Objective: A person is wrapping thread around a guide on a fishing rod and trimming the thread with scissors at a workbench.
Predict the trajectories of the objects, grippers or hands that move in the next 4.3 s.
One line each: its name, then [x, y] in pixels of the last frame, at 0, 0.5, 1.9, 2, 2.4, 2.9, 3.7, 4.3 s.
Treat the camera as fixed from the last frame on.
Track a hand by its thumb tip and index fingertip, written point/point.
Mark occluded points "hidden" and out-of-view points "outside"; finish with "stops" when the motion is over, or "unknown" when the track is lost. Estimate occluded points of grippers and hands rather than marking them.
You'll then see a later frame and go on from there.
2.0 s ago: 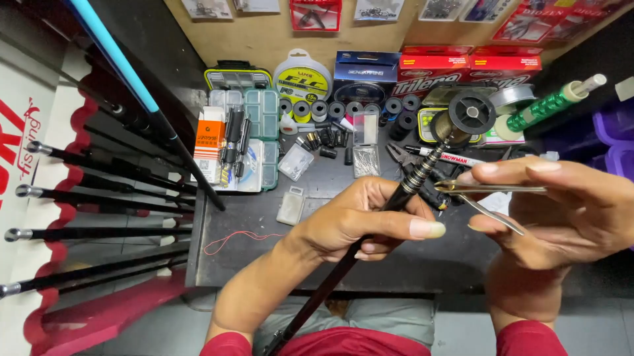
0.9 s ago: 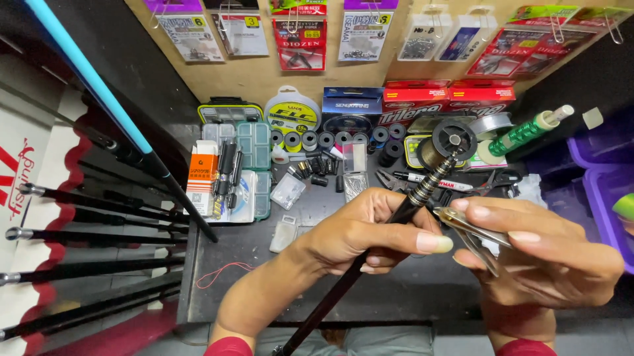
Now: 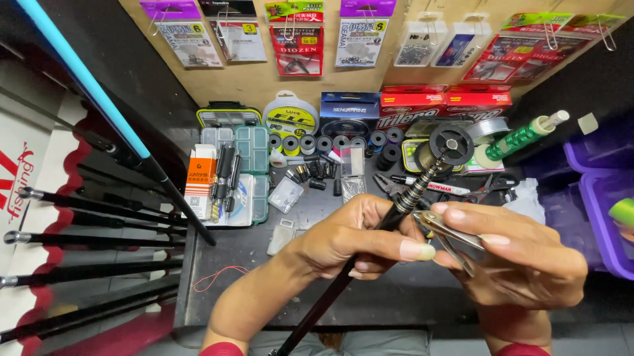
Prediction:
black telescopic fishing rod: [361, 258] [367, 248] [368, 259] [368, 258] [371, 254] [364, 255] [339, 267] [334, 276]
metal nail clipper: [449, 235] [454, 234] [451, 238] [451, 238] [450, 233] [487, 236] [425, 266] [412, 273]
left hand: [417, 254]/[413, 254] [416, 254]/[418, 254] [418, 263]/[421, 263] [419, 263]/[421, 263] [422, 261]/[424, 261] [424, 257]/[418, 260] [411, 227]/[408, 232] [407, 230]/[403, 226]
right hand: [439, 263]/[498, 244] [439, 267]/[499, 239] [438, 264]/[482, 240] [441, 264]/[484, 241] [439, 258]/[484, 239] [474, 268]/[536, 238] [403, 266]/[422, 274] [407, 244]/[396, 221]

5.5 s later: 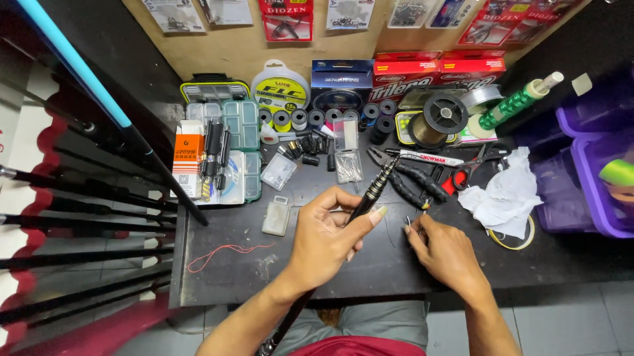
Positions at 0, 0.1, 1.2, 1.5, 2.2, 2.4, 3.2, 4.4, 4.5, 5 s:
black telescopic fishing rod: [328, 259] [328, 260] [330, 263] [332, 267] [336, 267] [336, 267] [341, 268] [337, 270] [337, 270] [342, 269]
metal nail clipper: [410, 223] [417, 226] [424, 227] [424, 229] [424, 232] [423, 232] [427, 236] [441, 250] [439, 251] [435, 250]
left hand: [378, 217]/[367, 210] [381, 217]/[370, 214] [372, 231]/[386, 207] [380, 234]/[387, 204] [379, 234]/[390, 210] [382, 232]/[389, 211] [385, 230]/[376, 230] [387, 235]/[377, 234] [383, 233]/[377, 236] [381, 234]/[382, 235]
right hand: [412, 231]/[416, 234] [414, 231]/[419, 239] [427, 235]/[422, 239] [427, 237]/[421, 240] [427, 242]/[423, 246] [426, 242]/[423, 248] [430, 244]/[428, 253] [451, 266]/[441, 258] [449, 266]/[439, 260] [434, 266]/[476, 233]

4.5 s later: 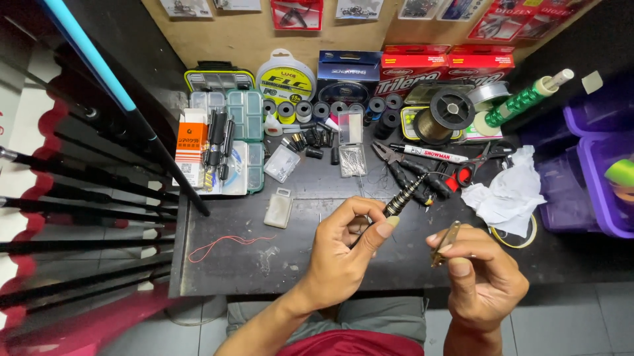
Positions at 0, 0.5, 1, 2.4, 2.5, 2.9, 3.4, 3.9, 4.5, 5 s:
black telescopic fishing rod: [342, 260] [347, 259] [346, 259] [344, 259] [344, 259] [344, 259] [345, 258] [321, 251] [305, 261] [301, 280]
metal nail clipper: [445, 243] [441, 242] [427, 245] [422, 244] [422, 245] [423, 243] [425, 242] [431, 225] [427, 220] [423, 216]
long thin metal needle: [361, 186] [361, 186] [361, 186] [361, 186] [361, 186] [361, 186] [361, 186] [363, 193] [365, 200] [333, 184]
left hand: [390, 224]/[383, 227] [387, 225]/[388, 226] [389, 234]/[383, 203] [389, 232]/[382, 201] [388, 232]/[382, 202] [389, 231]/[381, 201] [390, 231]/[382, 199] [366, 209]/[362, 196] [338, 210]/[345, 203] [341, 225]/[342, 223]
right hand: [455, 259]/[444, 253] [439, 258]/[482, 226] [414, 263]/[460, 262] [410, 259]/[452, 260] [411, 258]/[452, 259] [412, 257]/[450, 258] [420, 253]/[453, 258] [415, 222]/[425, 219] [377, 207]/[384, 200] [363, 192]/[368, 194]

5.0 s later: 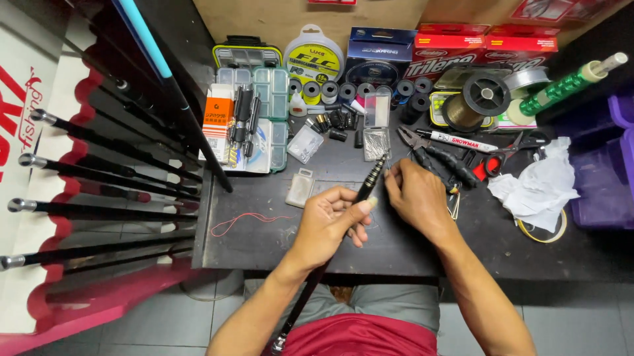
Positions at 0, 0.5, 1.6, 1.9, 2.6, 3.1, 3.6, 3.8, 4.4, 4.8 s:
black telescopic fishing rod: [327, 257] [340, 248] [331, 242] [328, 239] [337, 237] [341, 239] [342, 239] [341, 239] [346, 251] [351, 253]
long thin metal needle: [360, 165] [330, 149] [316, 148] [316, 147] [426, 201] [414, 197] [417, 196] [419, 197] [357, 157] [323, 151]
left hand: [370, 205]/[369, 204] [389, 204]/[385, 203] [375, 197]/[372, 191] [372, 193]/[368, 189] [385, 197]/[378, 197] [391, 199]/[383, 200] [391, 200]/[383, 200] [390, 199]/[383, 199] [396, 214]/[396, 211] [399, 218]/[399, 214]
right hand: [389, 176]/[394, 179] [341, 152]/[342, 152] [326, 150]/[326, 151] [327, 150]/[327, 151] [448, 214]/[453, 212] [436, 208]/[442, 208] [438, 208]/[445, 207] [443, 210]/[449, 210] [383, 167]/[387, 167] [331, 153]/[333, 152]

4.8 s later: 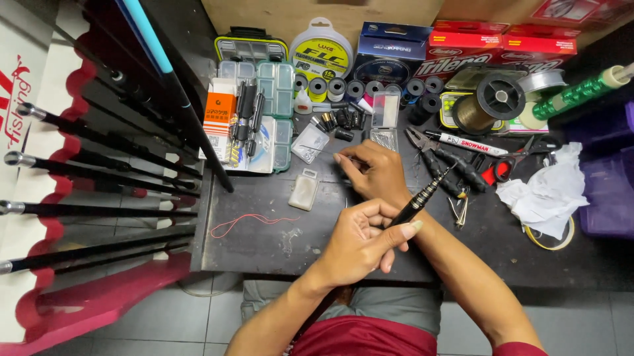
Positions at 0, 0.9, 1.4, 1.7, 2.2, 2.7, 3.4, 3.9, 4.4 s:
black telescopic fishing rod: [361, 262] [355, 248] [357, 254] [358, 254] [358, 252] [322, 267] [341, 280] [350, 287] [354, 285]
long thin metal needle: [331, 152] [362, 160] [443, 220] [444, 218] [471, 212] [396, 179] [404, 196] stops
left hand: [413, 227]/[412, 222] [398, 212]/[400, 212] [406, 216]/[392, 218] [406, 217]/[395, 221] [403, 216]/[394, 220] [353, 223]/[358, 230] [379, 249]/[382, 249] [393, 260]/[386, 260] [397, 263]/[389, 263]
right hand: [340, 154]/[341, 154] [387, 175]/[389, 173] [469, 238]/[473, 236] [468, 233]/[471, 232] [478, 229]/[480, 231] [399, 187]/[406, 190] [420, 215]/[410, 202] [406, 229]/[396, 227] [415, 229]/[402, 225]

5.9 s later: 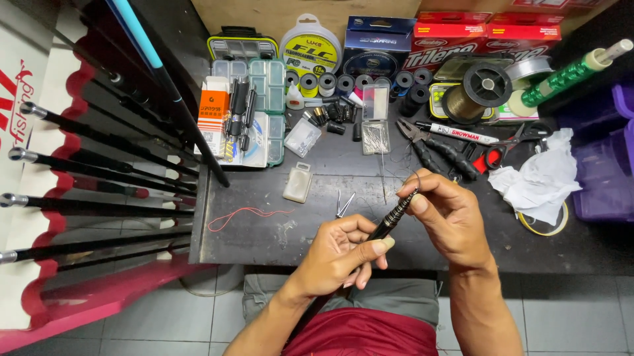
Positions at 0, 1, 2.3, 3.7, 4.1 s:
black telescopic fishing rod: [347, 266] [350, 267] [382, 223] [369, 243] [368, 245]
left hand: [386, 244]/[377, 247] [386, 243]/[381, 249] [409, 161]/[443, 202] [411, 199]/[428, 209] [416, 200]/[429, 209]
right hand: [413, 199]/[403, 195] [434, 201]/[409, 176] [333, 286]/[342, 291] [323, 295]/[345, 296] [322, 296]/[344, 297]

